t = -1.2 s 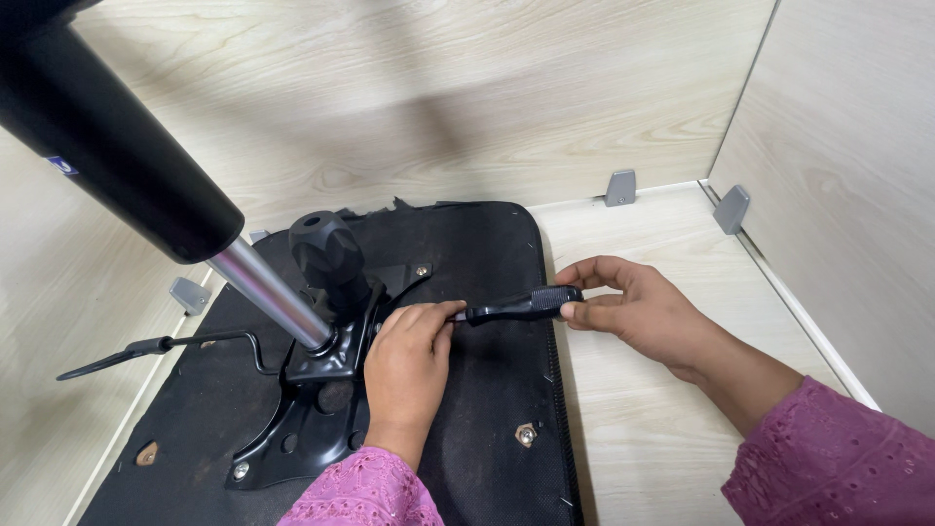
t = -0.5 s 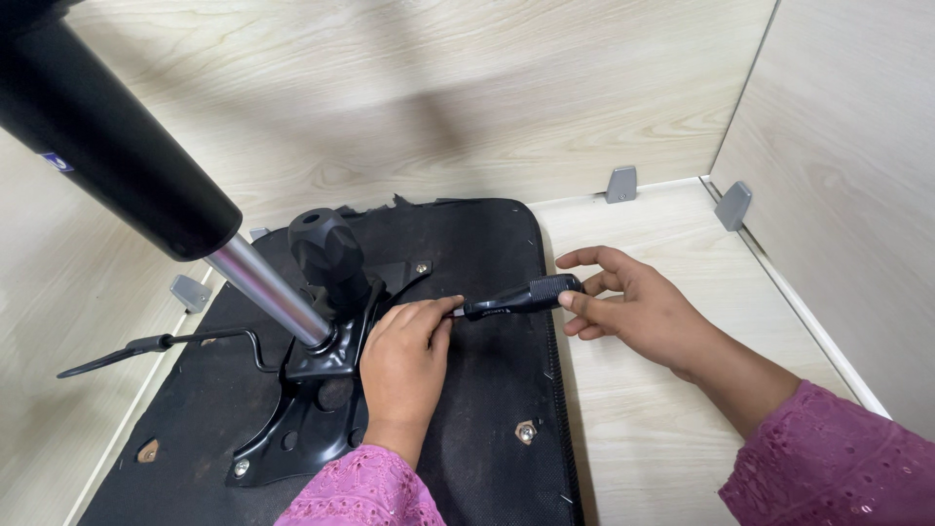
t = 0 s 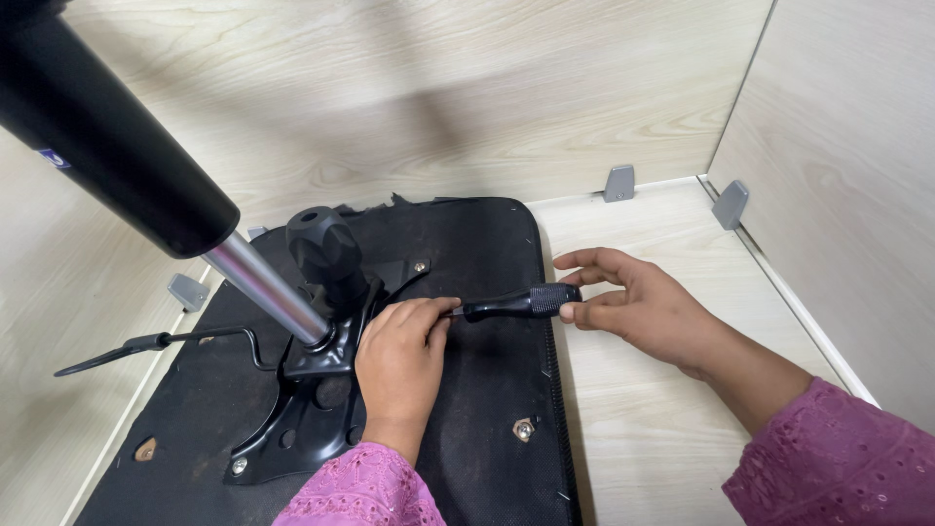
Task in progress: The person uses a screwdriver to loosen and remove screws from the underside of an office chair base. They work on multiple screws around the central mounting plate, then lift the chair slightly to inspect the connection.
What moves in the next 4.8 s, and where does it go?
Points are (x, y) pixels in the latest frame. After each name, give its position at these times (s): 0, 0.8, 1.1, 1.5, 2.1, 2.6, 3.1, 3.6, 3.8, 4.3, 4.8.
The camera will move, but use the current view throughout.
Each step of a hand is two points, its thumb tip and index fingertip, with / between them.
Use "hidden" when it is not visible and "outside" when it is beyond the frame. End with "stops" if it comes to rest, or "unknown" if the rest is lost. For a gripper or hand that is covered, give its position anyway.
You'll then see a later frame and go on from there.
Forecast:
black-handled screwdriver: (501, 307) (499, 304) (502, 301) (500, 305) (502, 308) (503, 307) (505, 311) (502, 296) (502, 299) (504, 317) (531, 288)
left hand: (447, 316)/(450, 304) (449, 317)/(450, 298) (448, 315)/(453, 303) (447, 317)/(450, 304) (449, 317)/(450, 307) (445, 316)/(450, 304) (449, 320)/(454, 300) (447, 313)/(450, 300) (445, 315)/(452, 301) (451, 321)/(464, 303) (386, 296)/(296, 265)
right hand: (560, 307)/(554, 265) (557, 276)/(563, 293) (549, 305)/(550, 264) (549, 277)/(562, 303) (549, 280)/(563, 308) (552, 282)/(567, 305) (550, 284)/(563, 295) (551, 308)/(549, 251) (543, 313)/(535, 276) (535, 351)/(534, 316) (530, 307)/(546, 296)

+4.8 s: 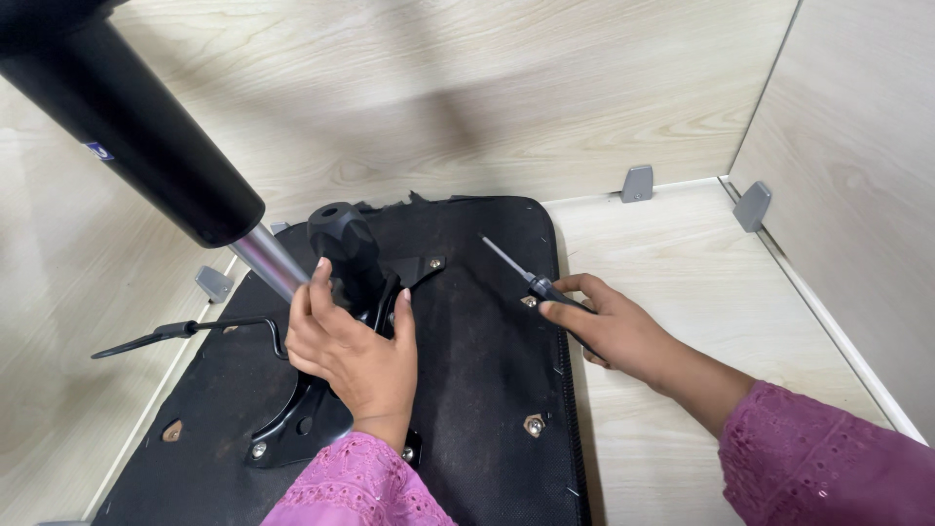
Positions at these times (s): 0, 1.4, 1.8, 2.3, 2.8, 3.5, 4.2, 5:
black-handled screwdriver: (544, 288) (460, 361) (398, 371) stops
black office chair: (339, 339) (341, 362) (331, 356) (329, 354) (323, 358) (317, 348) (292, 360) (283, 370)
left hand: (404, 293)/(319, 261) (316, 235)/(310, 242) (318, 235)/(309, 242) (319, 231)/(307, 242) (307, 226)/(284, 246) (316, 230)/(307, 218) (280, 195)/(272, 164) (271, 194)/(282, 214)
right hand: (543, 308)/(559, 298) (452, 416)/(442, 352) outside/(394, 417) (391, 479)/(377, 439) (396, 482)/(386, 443) (436, 408)/(412, 379) (396, 443)/(387, 338) (334, 486)/(360, 361)

